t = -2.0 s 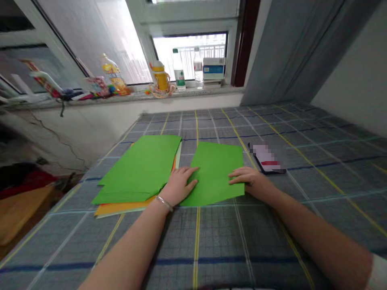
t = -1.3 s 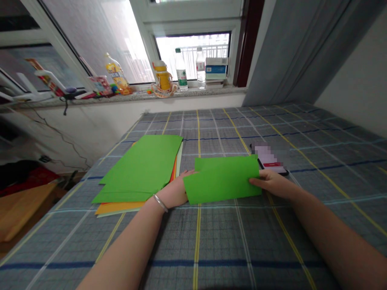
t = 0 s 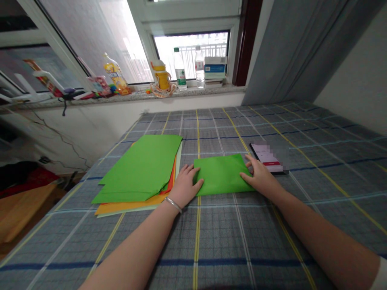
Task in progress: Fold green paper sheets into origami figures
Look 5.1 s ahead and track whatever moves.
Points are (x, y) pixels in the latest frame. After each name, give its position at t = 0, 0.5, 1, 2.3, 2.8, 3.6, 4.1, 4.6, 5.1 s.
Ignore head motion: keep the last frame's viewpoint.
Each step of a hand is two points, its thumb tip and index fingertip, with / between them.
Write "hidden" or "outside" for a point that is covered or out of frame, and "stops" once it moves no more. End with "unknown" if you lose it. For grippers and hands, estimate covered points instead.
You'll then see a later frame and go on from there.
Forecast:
single green paper sheet: (223, 174) (224, 174) (222, 182) (225, 187) (226, 188) (226, 189) (224, 187) (223, 178) (222, 175)
left hand: (202, 179)/(199, 169) (201, 173)/(193, 160) (202, 174)/(199, 170) (199, 171)/(199, 173) (199, 170)/(198, 174) (197, 172)/(196, 168) (199, 171)/(199, 167) (199, 167)/(199, 164) (198, 164)/(199, 160)
right hand: (241, 172)/(245, 156) (241, 167)/(240, 168) (240, 173)/(240, 167) (249, 166)/(251, 170) (250, 165)/(250, 163) (248, 166)/(249, 162) (241, 167)/(242, 165) (239, 162)/(238, 159) (239, 161)/(239, 158)

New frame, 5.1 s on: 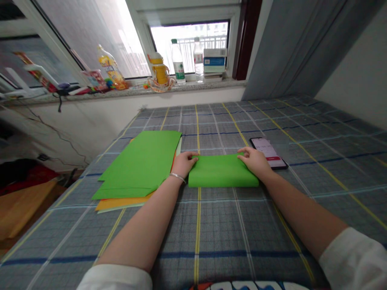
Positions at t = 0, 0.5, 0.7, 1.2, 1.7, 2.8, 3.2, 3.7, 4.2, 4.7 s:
left hand: (197, 160)/(199, 156) (197, 161)/(200, 158) (197, 161)/(200, 155) (207, 166)/(215, 161) (208, 163)/(219, 157) (221, 178)/(225, 163) (227, 195)/(226, 167) (220, 194)/(220, 171) (206, 185)/(205, 170) (224, 189)/(226, 172)
right hand: (239, 156)/(238, 153) (239, 157)/(236, 155) (239, 157)/(237, 155) (240, 157)/(230, 157) (223, 165)/(219, 158) (221, 175)/(223, 157) (224, 190)/(225, 160) (228, 191)/(227, 163) (239, 180)/(236, 165) (222, 193)/(223, 166)

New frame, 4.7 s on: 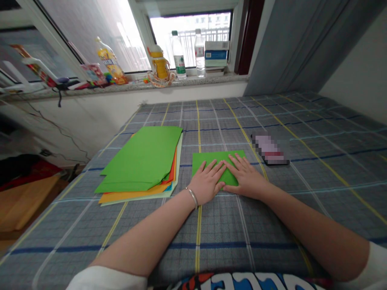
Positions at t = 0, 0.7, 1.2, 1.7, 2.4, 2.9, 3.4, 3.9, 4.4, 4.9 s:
single green paper sheet: (223, 170) (222, 171) (223, 170) (221, 168) (221, 167) (218, 165) (214, 163) (211, 160) (218, 163) (216, 165)
left hand: (225, 184)/(227, 167) (202, 190)/(211, 170) (210, 192)/(213, 177) (224, 189)/(222, 186) (226, 186)/(222, 186) (220, 181)/(218, 181) (213, 175)/(212, 176) (209, 171)/(209, 172) (215, 175)/(215, 176) (223, 183)/(222, 184)
right hand: (223, 188)/(224, 162) (244, 184)/(239, 163) (246, 188)/(232, 172) (233, 186)/(231, 188) (230, 182)/(231, 185) (236, 180)/(234, 183) (242, 177)/(241, 179) (248, 174)/(246, 176) (233, 179)/(234, 178) (226, 182)/(228, 185)

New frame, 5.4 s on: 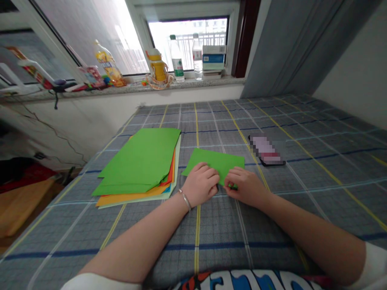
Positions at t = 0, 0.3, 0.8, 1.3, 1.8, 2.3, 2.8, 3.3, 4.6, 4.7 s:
single green paper sheet: (216, 167) (219, 167) (225, 168) (226, 168) (226, 168) (227, 166) (227, 169) (224, 171) (224, 179) (225, 179)
left hand: (215, 182)/(216, 183) (211, 180)/(211, 182) (200, 175)/(200, 177) (188, 169)/(188, 170) (206, 184)/(210, 170) (198, 177)/(201, 171) (197, 177)/(203, 166) (200, 165)/(201, 155) (206, 170)/(217, 167) (210, 173)/(214, 165)
right hand: (228, 185)/(228, 187) (231, 186)/(231, 188) (238, 188)/(239, 190) (239, 188)/(241, 190) (242, 188)/(233, 184) (257, 179)/(245, 174) (255, 173)/(244, 175) (246, 178)/(241, 179) (225, 167)/(227, 168) (225, 167)/(228, 167)

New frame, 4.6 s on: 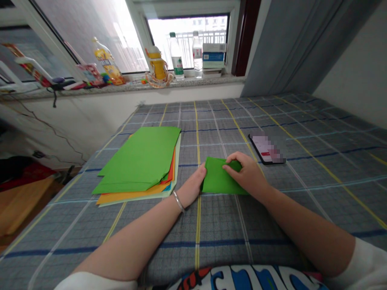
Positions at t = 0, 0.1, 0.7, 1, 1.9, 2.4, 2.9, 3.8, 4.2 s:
single green paper sheet: (225, 176) (225, 176) (236, 163) (228, 172) (222, 177) (220, 171) (221, 171) (223, 174) (222, 175)
left hand: (207, 167)/(218, 165) (211, 170)/(215, 162) (213, 171)/(211, 175) (211, 167)/(207, 160) (210, 168)/(210, 164) (198, 158)/(198, 153) (200, 158)/(201, 155) (202, 165)/(203, 165) (203, 166)/(204, 164)
right hand: (226, 165)/(228, 166) (226, 165)/(229, 165) (241, 154)/(244, 156) (229, 164)/(232, 164) (226, 170)/(226, 169) (232, 162)/(230, 158) (232, 160)/(231, 155) (230, 163)/(229, 159) (231, 163)/(227, 161)

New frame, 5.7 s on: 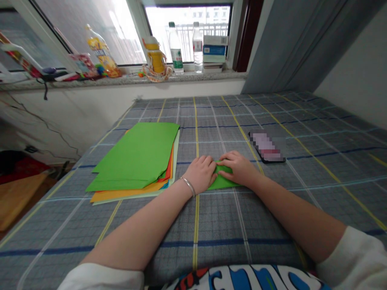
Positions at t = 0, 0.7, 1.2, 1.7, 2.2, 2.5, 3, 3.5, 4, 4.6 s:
left hand: (218, 175)/(214, 168) (222, 188)/(217, 164) (219, 191)/(218, 164) (212, 190)/(209, 164) (204, 194)/(203, 163) (202, 194)/(201, 162) (212, 196)/(216, 168) (222, 189)/(218, 187) (220, 181)/(216, 182) (223, 181)/(218, 181)
right hand: (220, 172)/(218, 166) (222, 185)/(218, 164) (223, 188)/(217, 161) (228, 189)/(226, 158) (236, 187)/(233, 158) (239, 187)/(235, 158) (231, 188)/(225, 161) (230, 190)/(228, 182) (227, 182)/(228, 183) (228, 179)/(229, 182)

